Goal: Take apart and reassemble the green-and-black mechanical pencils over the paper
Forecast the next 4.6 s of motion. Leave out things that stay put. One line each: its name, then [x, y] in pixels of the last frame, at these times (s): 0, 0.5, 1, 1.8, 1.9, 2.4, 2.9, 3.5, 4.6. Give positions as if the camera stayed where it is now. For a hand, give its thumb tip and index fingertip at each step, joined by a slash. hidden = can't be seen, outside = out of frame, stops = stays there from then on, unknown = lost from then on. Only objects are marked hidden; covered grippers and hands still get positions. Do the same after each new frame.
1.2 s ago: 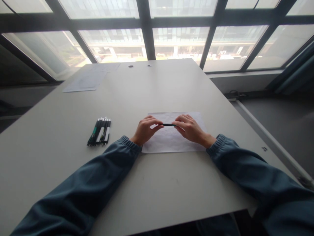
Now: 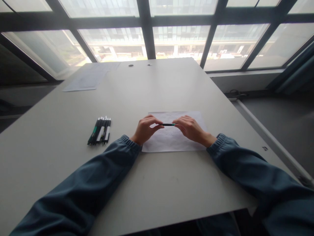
left hand: [165, 127]/[163, 125] [165, 128]/[163, 125] [165, 128]/[163, 125] [161, 122]/[158, 129] [162, 123]/[158, 129] [163, 124]/[163, 123] [162, 123]/[161, 125] [164, 125]/[161, 127] [163, 124]/[160, 130]

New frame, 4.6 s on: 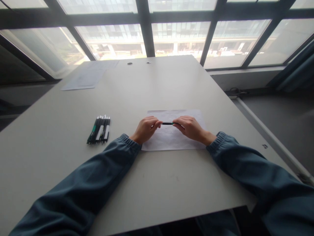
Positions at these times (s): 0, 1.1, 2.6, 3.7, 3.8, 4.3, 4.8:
green-and-black mechanical pencil: [173, 123] [173, 123] [192, 116] [193, 111] [194, 111] [191, 114] [189, 115]
left hand: [163, 122]/[160, 129] [164, 125]/[161, 128] [160, 123]/[163, 121] [164, 131]/[166, 123] stops
right hand: [174, 126]/[173, 125] [174, 125]/[173, 126] [201, 99]/[199, 110] [188, 106]/[189, 109] [186, 107]/[185, 108] [178, 115]/[183, 118] [178, 118]/[183, 120]

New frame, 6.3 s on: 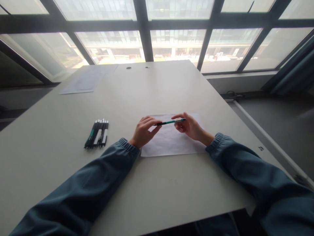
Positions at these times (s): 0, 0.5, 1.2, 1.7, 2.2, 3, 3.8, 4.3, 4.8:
green-and-black mechanical pencil: [169, 122] [168, 121] [166, 119] [165, 118] [166, 118] [196, 93] [199, 91] [197, 92] [196, 92]
left hand: [161, 126]/[162, 124] [160, 125]/[161, 123] [157, 121]/[157, 120] [155, 119]/[154, 118] [153, 119]/[152, 116] [158, 131]/[161, 125] stops
right hand: [182, 113]/[173, 119] [182, 113]/[175, 118] [178, 117]/[176, 116] [177, 119]/[177, 119] [177, 123]/[175, 125] [201, 97]/[200, 99] [202, 97]/[202, 98] [198, 99]/[198, 100] [198, 99]/[199, 100]

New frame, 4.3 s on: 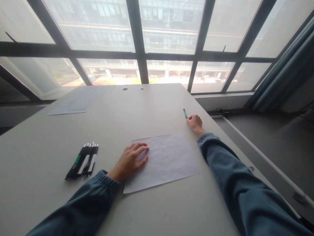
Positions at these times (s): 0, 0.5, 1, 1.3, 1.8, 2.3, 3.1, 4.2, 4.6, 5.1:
green-and-black mechanical pencil: [76, 162] [76, 162] [76, 162] [76, 162] [76, 162] [76, 162] [76, 164] [155, 146] [154, 141] [156, 142]
left hand: [147, 157]/[149, 150] [147, 157]/[149, 150] [147, 157]/[149, 150] [147, 157]/[149, 150] [148, 156]/[149, 149] [116, 143]/[117, 141] [89, 151]/[86, 153] [148, 143]/[144, 140] [146, 145]/[140, 145] [144, 146]/[144, 143]
right hand: [188, 119]/[188, 120] [188, 119]/[189, 120] [188, 120]/[189, 120] [188, 120]/[188, 120] [184, 118]/[184, 122] [167, 135]/[173, 139] [168, 135]/[173, 139] [164, 134]/[165, 138] [169, 136]/[168, 140] [170, 139]/[170, 144]

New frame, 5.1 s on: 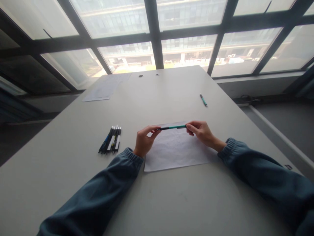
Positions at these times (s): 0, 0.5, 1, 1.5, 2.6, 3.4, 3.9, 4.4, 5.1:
right hand: [187, 125]/[186, 130] [185, 128]/[185, 127] [185, 129]/[186, 129] [186, 127]/[187, 127] stops

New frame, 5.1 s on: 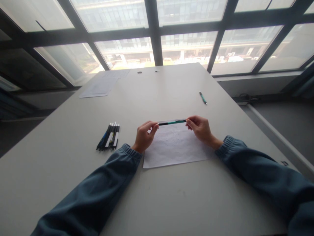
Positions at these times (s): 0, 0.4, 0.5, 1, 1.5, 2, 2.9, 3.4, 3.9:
left hand: [159, 126]/[159, 128] [159, 125]/[159, 129] [159, 125]/[159, 129] [159, 125]/[159, 130] [158, 125]/[158, 131] [158, 125]/[158, 131] [158, 125]/[158, 133] [158, 125]/[157, 135] [158, 126]/[155, 135]
right hand: [187, 120]/[186, 122] [187, 120]/[187, 123] [187, 120]/[187, 123] [187, 120]/[187, 123] [187, 120]/[187, 124] [187, 121]/[187, 125] [187, 121]/[188, 128] stops

